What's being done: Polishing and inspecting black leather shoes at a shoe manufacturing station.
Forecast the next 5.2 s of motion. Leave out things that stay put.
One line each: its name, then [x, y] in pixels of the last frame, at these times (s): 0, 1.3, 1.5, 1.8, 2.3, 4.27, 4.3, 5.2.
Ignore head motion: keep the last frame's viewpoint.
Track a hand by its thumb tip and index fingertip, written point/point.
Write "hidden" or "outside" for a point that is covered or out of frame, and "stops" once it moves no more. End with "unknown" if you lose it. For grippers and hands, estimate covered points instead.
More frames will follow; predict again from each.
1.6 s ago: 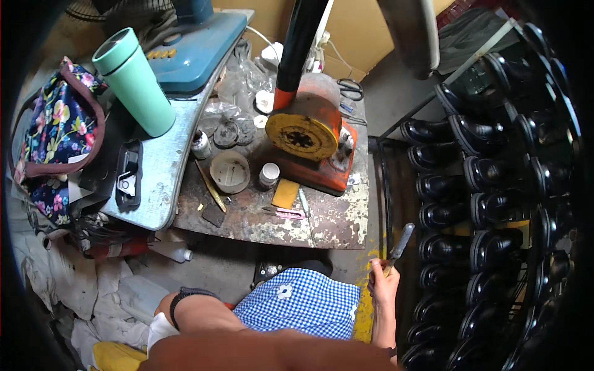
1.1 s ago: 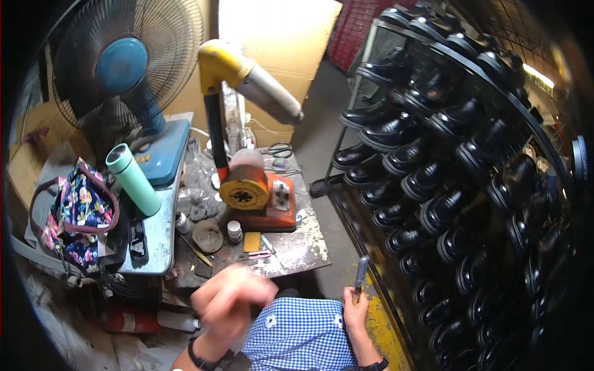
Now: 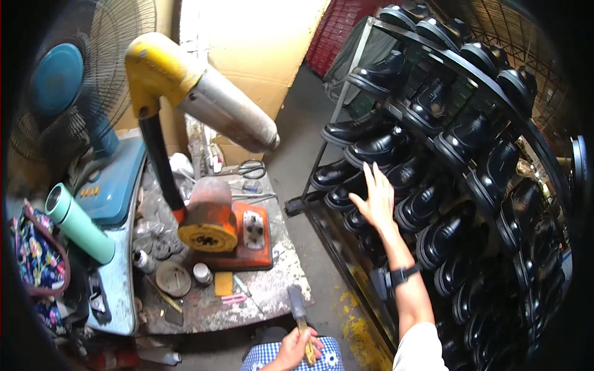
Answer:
wooden-handled brush with grey wrapped tip: [300, 317] [305, 300] [305, 302] [298, 312] [286, 319] [326, 310] [327, 311] [335, 337]
black leather shoe: [355, 129] [353, 131] [342, 140] [348, 204] [367, 284] [357, 316] [356, 315] [371, 308]
left hand: [306, 330]/[313, 333] [314, 317]/[320, 320] [313, 318]/[320, 322] [304, 325]/[313, 325] [299, 331]/[303, 322] [301, 344]/[310, 324] [300, 343]/[309, 322] [309, 360]/[316, 344]
right hand: [353, 197]/[368, 164] [348, 128]/[344, 136] [342, 153]/[332, 157] [362, 248]/[343, 238] [379, 324]/[357, 310] [374, 348]/[355, 329] [374, 348]/[355, 330] [382, 344]/[366, 325]

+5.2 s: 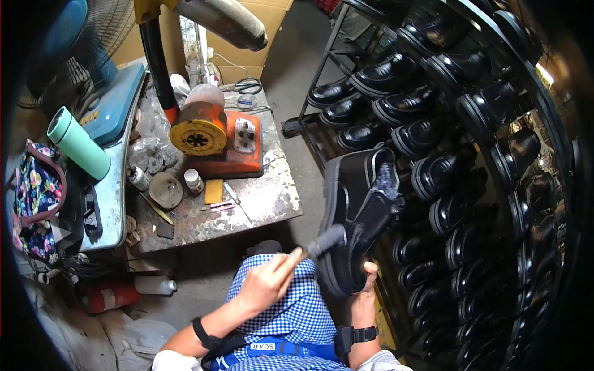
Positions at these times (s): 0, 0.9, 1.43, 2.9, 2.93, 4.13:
wooden-handled brush with grey wrapped tip: [318, 245] [279, 243] [290, 237] hidden hidden [252, 234]
black leather shoe: [357, 218] [342, 148] [342, 55] [361, 53] stops
black leather shoe: [331, 93] [331, 93] [331, 93] [318, 97] [318, 97] [326, 206]
left hand: [290, 270]/[298, 250] [274, 263]/[271, 249] [283, 252]/[281, 246] [275, 244]/[273, 231] [274, 243]/[273, 230] [257, 256]/[253, 247]
right hand: [369, 265]/[354, 242] [364, 195]/[381, 172] [351, 59]/[353, 68] [332, 89]/[342, 86] [332, 89]/[342, 86] [351, 213]/[351, 203]

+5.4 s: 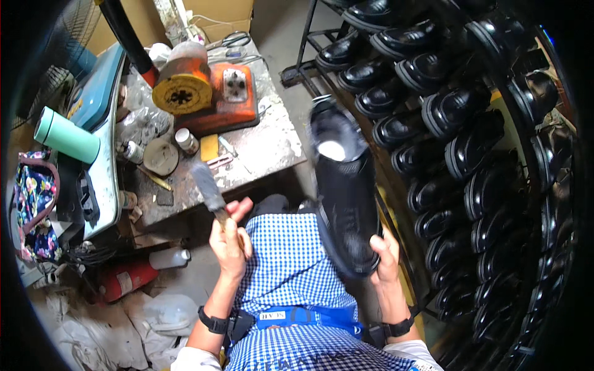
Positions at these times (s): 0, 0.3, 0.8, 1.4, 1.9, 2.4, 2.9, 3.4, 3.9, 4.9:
wooden-handled brush with grey wrapped tip: [214, 198] [281, 211] [291, 213] hidden hidden [281, 218] [285, 225] [276, 213] [270, 222] [261, 214]
black leather shoe: [345, 190] [356, 97] [327, 36] [328, 34] [324, 35] stops
black leather shoe: [342, 51] [342, 51] [342, 51] [342, 51] [342, 51] [344, 56] [323, 101] [322, 114] [337, 76] [335, 54]
left hand: [229, 218]/[236, 204] [280, 231]/[282, 223] [284, 217]/[284, 206] [281, 212]/[273, 193] [278, 215]/[266, 197] [275, 227]/[271, 213] [283, 233]/[278, 225] [277, 227]/[274, 222] [274, 229]/[271, 223] [267, 219]/[266, 205]
right hand: [373, 239]/[367, 217] [367, 126]/[382, 116] [326, 42]/[348, 50] [334, 37]/[342, 52] [332, 59]/[325, 72] [346, 74]/[337, 74] [339, 152]/[326, 149] [334, 171]/[356, 164] [339, 105]/[340, 108] [357, 80]/[349, 93]

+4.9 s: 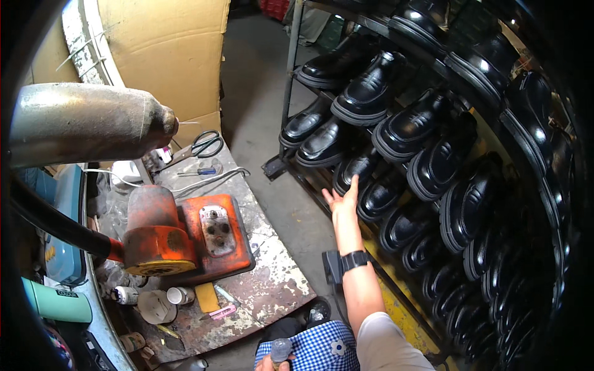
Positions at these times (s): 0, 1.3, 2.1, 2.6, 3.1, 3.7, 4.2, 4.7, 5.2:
wooden-handled brush with grey wrapped tip: [280, 353] [294, 357] [256, 351] [214, 352] [281, 349] [279, 351] [272, 350] [270, 348] [275, 353]
black leather shoe: [355, 169] [367, 184] [356, 299] outside [370, 255] [347, 193] [362, 166] [363, 175] [363, 175]
black leather shoe: [381, 196] [381, 196] [381, 196] [381, 196] [381, 196] [381, 196] [381, 196] [382, 195] [394, 235]
left hand: [288, 358]/[283, 342] [300, 370]/[293, 364] [270, 367]/[274, 359] [238, 368]/[247, 351] [296, 367]/[291, 351] [294, 359]/[289, 347] [291, 357]/[287, 345] [291, 358]/[288, 348] [294, 363]/[293, 356]
right hand: [354, 174]/[344, 184] [363, 194]/[357, 194] [395, 328]/[381, 319] [383, 359]/[384, 329] [383, 291]/[377, 282] [352, 226]/[355, 227] [370, 174]/[359, 184] [391, 197]/[381, 198] [395, 264]/[379, 262]

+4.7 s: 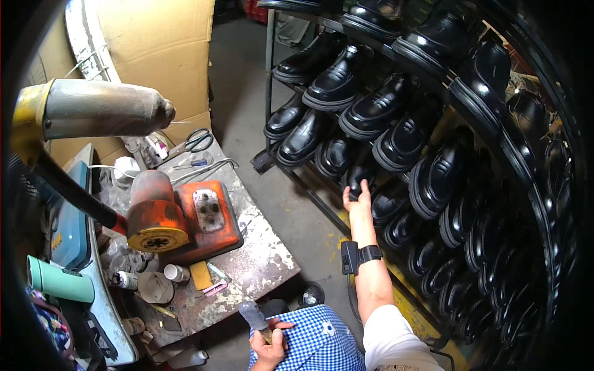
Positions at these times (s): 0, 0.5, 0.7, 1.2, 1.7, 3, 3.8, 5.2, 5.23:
wooden-handled brush with grey wrapped tip: [256, 320] [261, 325] [259, 318] [218, 302] [213, 318] [282, 323] [309, 316] [294, 319] [294, 320]
black leather shoe: [358, 176] [370, 213] [359, 253] [330, 345] [311, 370] [349, 327] [375, 236] [366, 177] [366, 177]
left hand: [277, 329]/[274, 320] [280, 335]/[278, 328] [279, 330]/[277, 323] [239, 329]/[240, 309] [227, 338]/[238, 324] [276, 349]/[269, 332] [299, 338]/[296, 322] [286, 337]/[282, 324] [287, 337]/[283, 324]
right hand: [368, 178]/[360, 181] [373, 238]/[358, 237] [379, 286]/[363, 289] [397, 333]/[380, 327] [381, 357]/[377, 329] [399, 340]/[421, 314] [384, 273]/[382, 271] [381, 202]/[374, 214] [381, 200]/[380, 215]

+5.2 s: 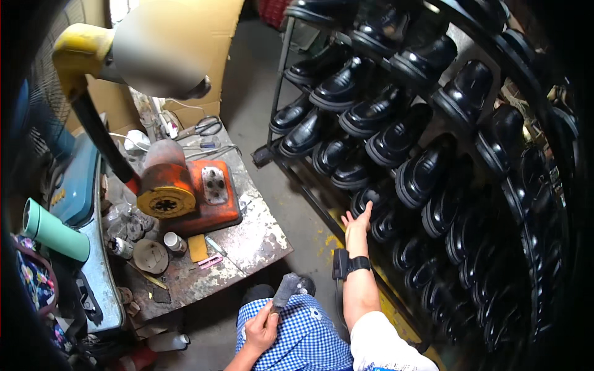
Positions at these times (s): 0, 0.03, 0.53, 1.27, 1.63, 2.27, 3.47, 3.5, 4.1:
wooden-handled brush with grey wrapped tip: [283, 295] [283, 296] [275, 291] [218, 289] [209, 306] [232, 309] [218, 339] [208, 333] [269, 298]
black leather shoe: [371, 198] [374, 197] [374, 220] [332, 302] [309, 354] [307, 352] [321, 335] [325, 323] [375, 222]
left hand: [275, 313]/[272, 300] [276, 313]/[273, 300] [270, 312]/[267, 300] [234, 314]/[235, 298] [226, 333]/[224, 312] [265, 342]/[245, 316] [207, 354]/[203, 346] [202, 351]/[200, 343] [263, 317]/[273, 314]
right hand: [370, 198]/[363, 211] [370, 196]/[368, 212] [366, 239]/[364, 241] [385, 334]/[364, 317] [374, 347]/[375, 318] [371, 352]/[373, 319] [381, 338]/[378, 309] [382, 333]/[378, 306] [374, 242]/[386, 244]

